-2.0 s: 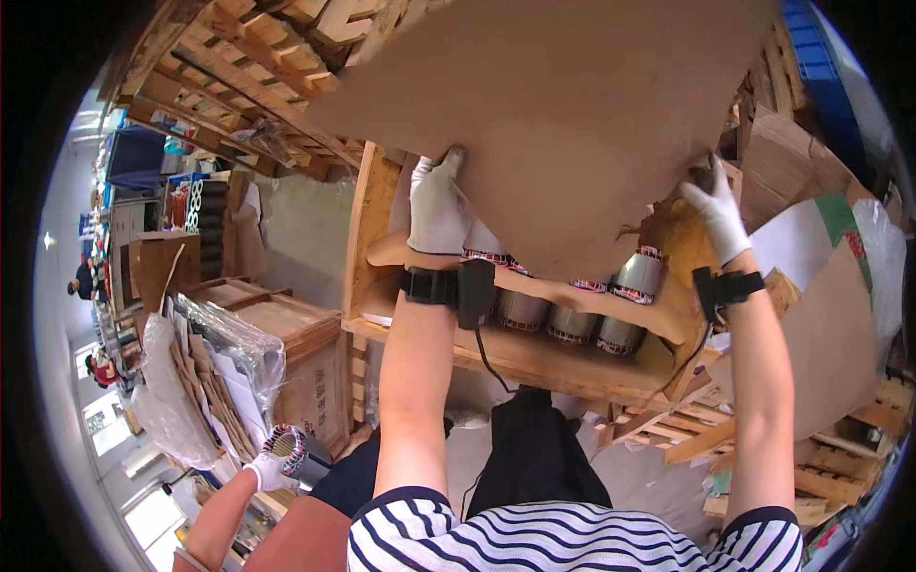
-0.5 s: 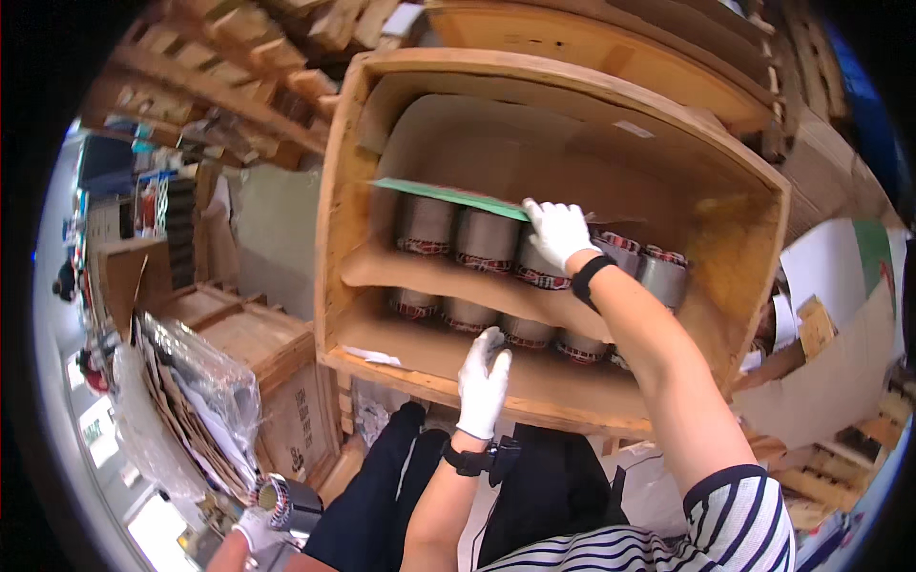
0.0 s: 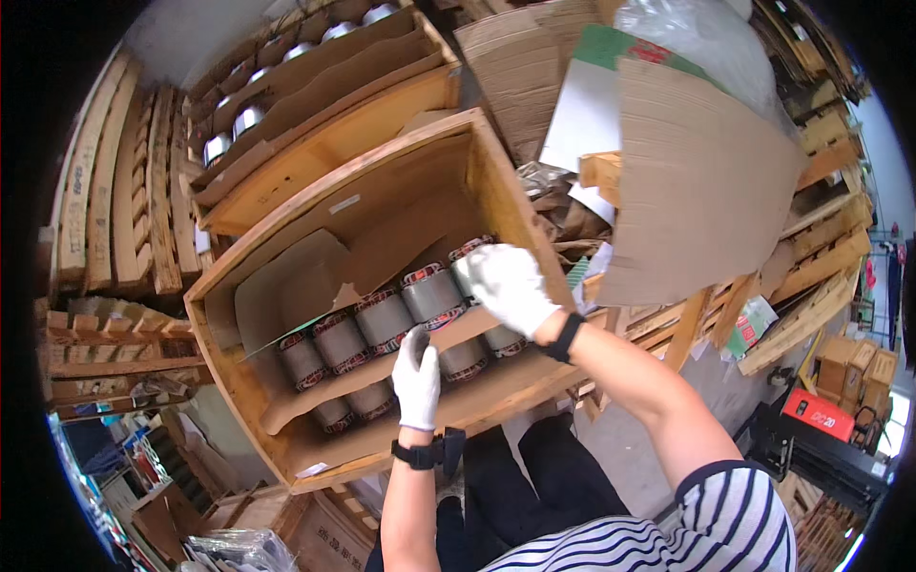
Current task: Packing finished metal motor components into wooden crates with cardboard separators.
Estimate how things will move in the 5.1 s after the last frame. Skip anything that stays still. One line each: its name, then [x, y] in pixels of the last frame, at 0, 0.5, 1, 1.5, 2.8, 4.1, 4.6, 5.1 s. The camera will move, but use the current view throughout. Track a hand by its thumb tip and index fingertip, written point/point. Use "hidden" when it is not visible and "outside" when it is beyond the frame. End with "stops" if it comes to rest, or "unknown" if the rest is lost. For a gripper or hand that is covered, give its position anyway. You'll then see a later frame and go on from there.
brown cardboard sheet with green printed side: [308, 322] [308, 322] [308, 322] [308, 322] [286, 285] [333, 331] [303, 342] [302, 346]
white and green cardboard sheet: [594, 97] [594, 97] [574, 118] [425, 179] [534, 264] [435, 263] [412, 265] [421, 276]
left hand: [430, 348]/[420, 329] [548, 180]/[536, 177] [525, 138]/[525, 133] [368, 264]/[359, 243] [347, 265]/[335, 255] [342, 376]/[333, 355] [312, 351]/[311, 352] [319, 357]/[303, 346]
right hand: [476, 289]/[475, 265] [603, 227]/[603, 197] [601, 176]/[602, 171] [513, 277]/[496, 201] [617, 215]/[606, 195] [477, 265]/[471, 265] [458, 249]/[456, 252] [462, 258]/[459, 257]

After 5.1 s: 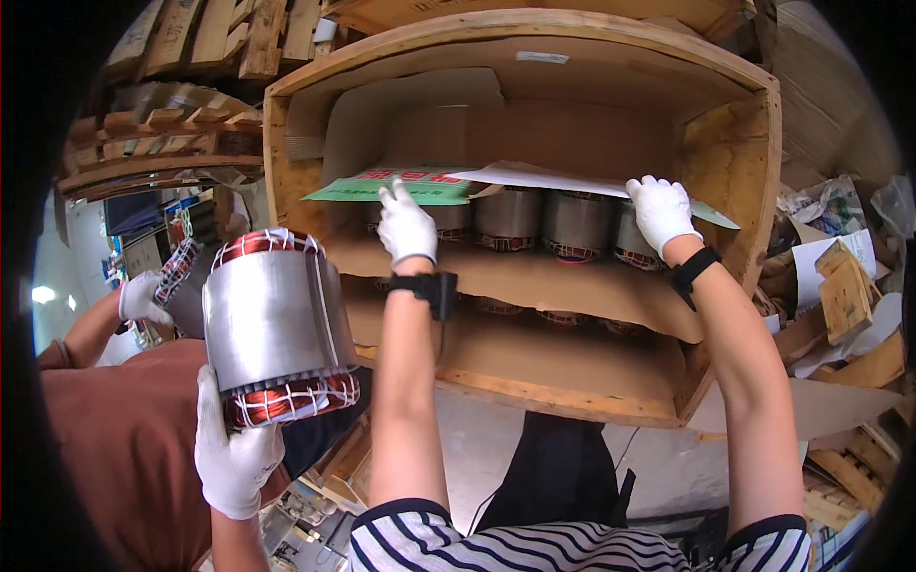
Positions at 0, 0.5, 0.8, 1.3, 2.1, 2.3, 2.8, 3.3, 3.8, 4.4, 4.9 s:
left hand: [409, 206]/[396, 184] [460, 299]/[435, 271] [465, 312]/[442, 285] [431, 287]/[422, 269] [514, 346]/[512, 325] [538, 293]/[526, 263] [584, 339]/[575, 302] [590, 447]/[591, 419] [472, 489]/[471, 470] [438, 521]/[438, 512] [499, 557]/[503, 552]
right hand: [642, 198]/[639, 193] [653, 206]/[647, 192] [659, 205]/[653, 193] [637, 221]/[643, 167] [657, 213]/[652, 185] [654, 223]/[660, 178] [692, 356]/[727, 320] [667, 494]/[680, 480] [598, 569]/[609, 558] [605, 543]/[612, 531] [466, 544]/[468, 529]

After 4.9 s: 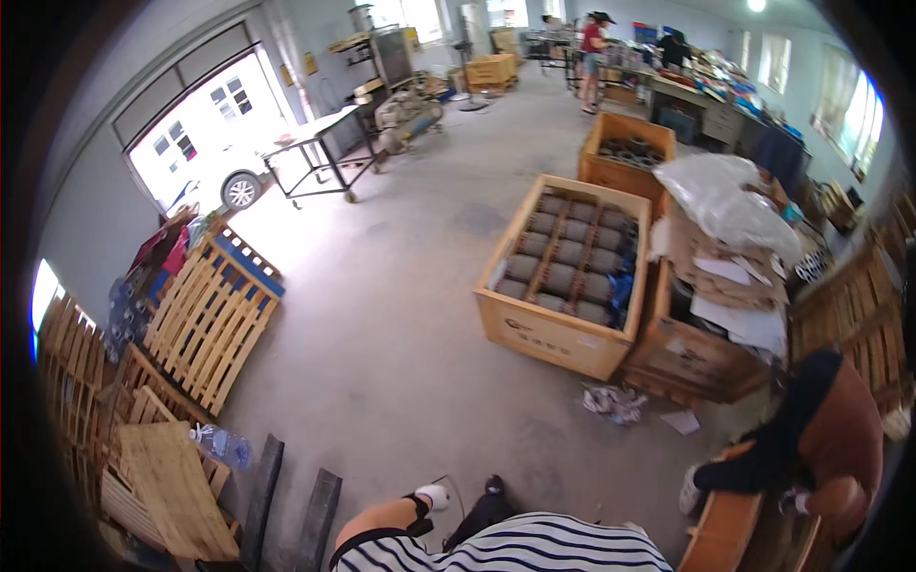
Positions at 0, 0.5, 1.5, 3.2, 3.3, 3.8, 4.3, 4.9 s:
left hand: [447, 497]/[444, 496] [394, 392]/[396, 391] [344, 228]/[344, 229] [460, 124]/[459, 126] [485, 102]/[484, 105] [501, 99]/[499, 102] [542, 76]/[541, 78] [600, 60]/[602, 62]
right hand: [614, 531]/[617, 527] [506, 383]/[512, 377] [406, 181]/[409, 187] [512, 81]/[514, 85] [522, 82]/[525, 85] [551, 71]/[553, 74] [564, 66]/[566, 69] [598, 52]/[601, 52]

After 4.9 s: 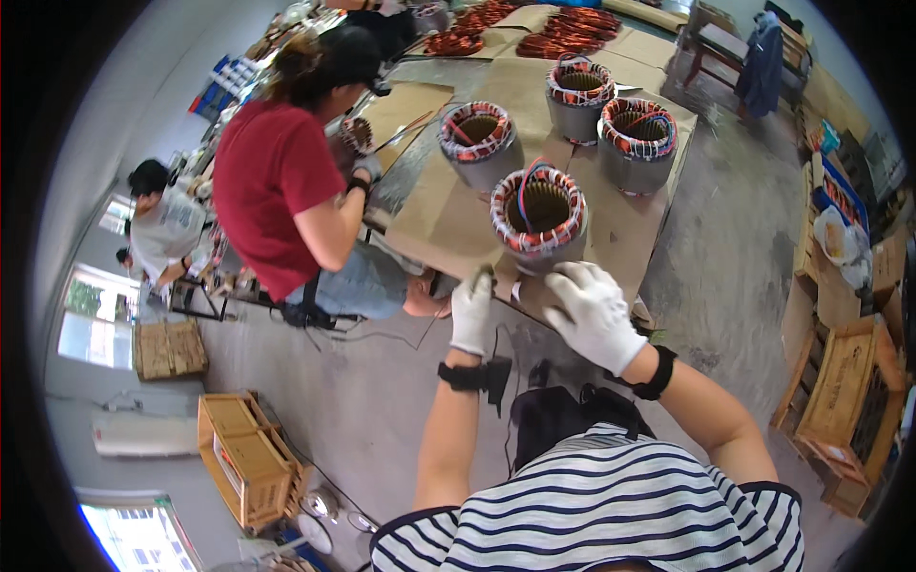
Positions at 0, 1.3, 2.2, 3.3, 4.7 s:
metal motor stator with copper windings: hidden hidden [137, 321] [144, 351] [270, 551]
left hand: [489, 277]/[491, 270] [408, 447]/[411, 450] [262, 440]/[267, 437] [174, 353]/[179, 353] [317, 515]/[323, 514]
right hand: [557, 311]/[559, 284] [521, 234]/[526, 210] [237, 358]/[239, 348] [178, 338]/[182, 338] [335, 541]/[337, 535]

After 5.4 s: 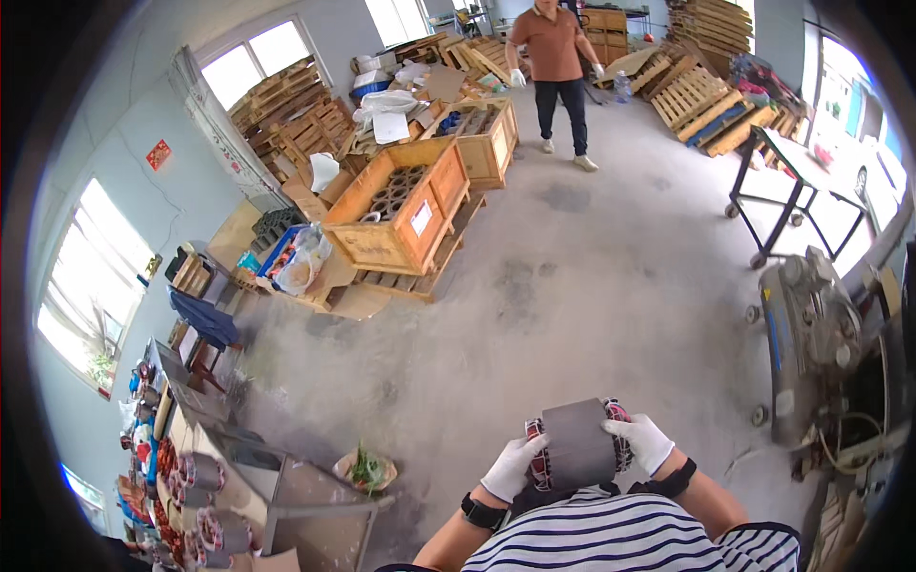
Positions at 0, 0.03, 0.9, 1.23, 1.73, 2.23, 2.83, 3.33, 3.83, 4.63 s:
metal motor stator with copper windings: [577, 443] [575, 401] [532, 94] [515, 71] [522, 54] [524, 49] [513, 50] [484, 52] [439, 58] [402, 68]
left hand: [546, 439]/[558, 443] [544, 412]/[556, 418] [539, 143]/[544, 150] [529, 114]/[532, 122] [540, 90]/[540, 94] [537, 70]/[540, 75] [520, 65]/[524, 69] [489, 65]/[492, 68] [449, 75]/[451, 77] [414, 82]/[415, 84]
right hand: [606, 429]/[603, 435] [604, 404]/[601, 410] [566, 139]/[567, 143] [552, 117]/[552, 122] [553, 85]/[552, 89] [550, 70]/[549, 74] [528, 62]/[528, 66] [495, 62]/[495, 65] [453, 73]/[454, 74] [418, 79]/[419, 81]

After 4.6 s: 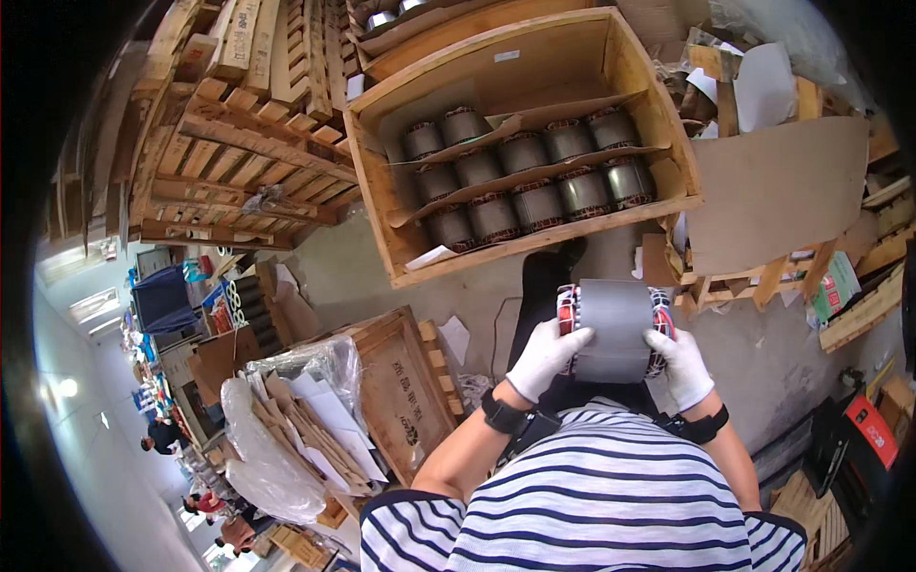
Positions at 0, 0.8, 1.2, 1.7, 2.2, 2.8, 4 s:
metal motor stator with copper windings: [614, 330] [613, 149] [622, 149] [619, 163] [640, 164] [654, 149] [636, 204]
left hand: [587, 333]/[590, 330] [606, 154]/[594, 172] [622, 145]/[606, 161] [618, 156]/[599, 159] [647, 164]/[633, 162] [638, 169]/[623, 152] [580, 416]/[579, 411]
right hand: [647, 335]/[639, 331] [633, 195]/[624, 197] [631, 179]/[624, 184] [633, 195]/[623, 197] [657, 208]/[647, 205] [636, 197]/[651, 180] [699, 327]/[698, 316]

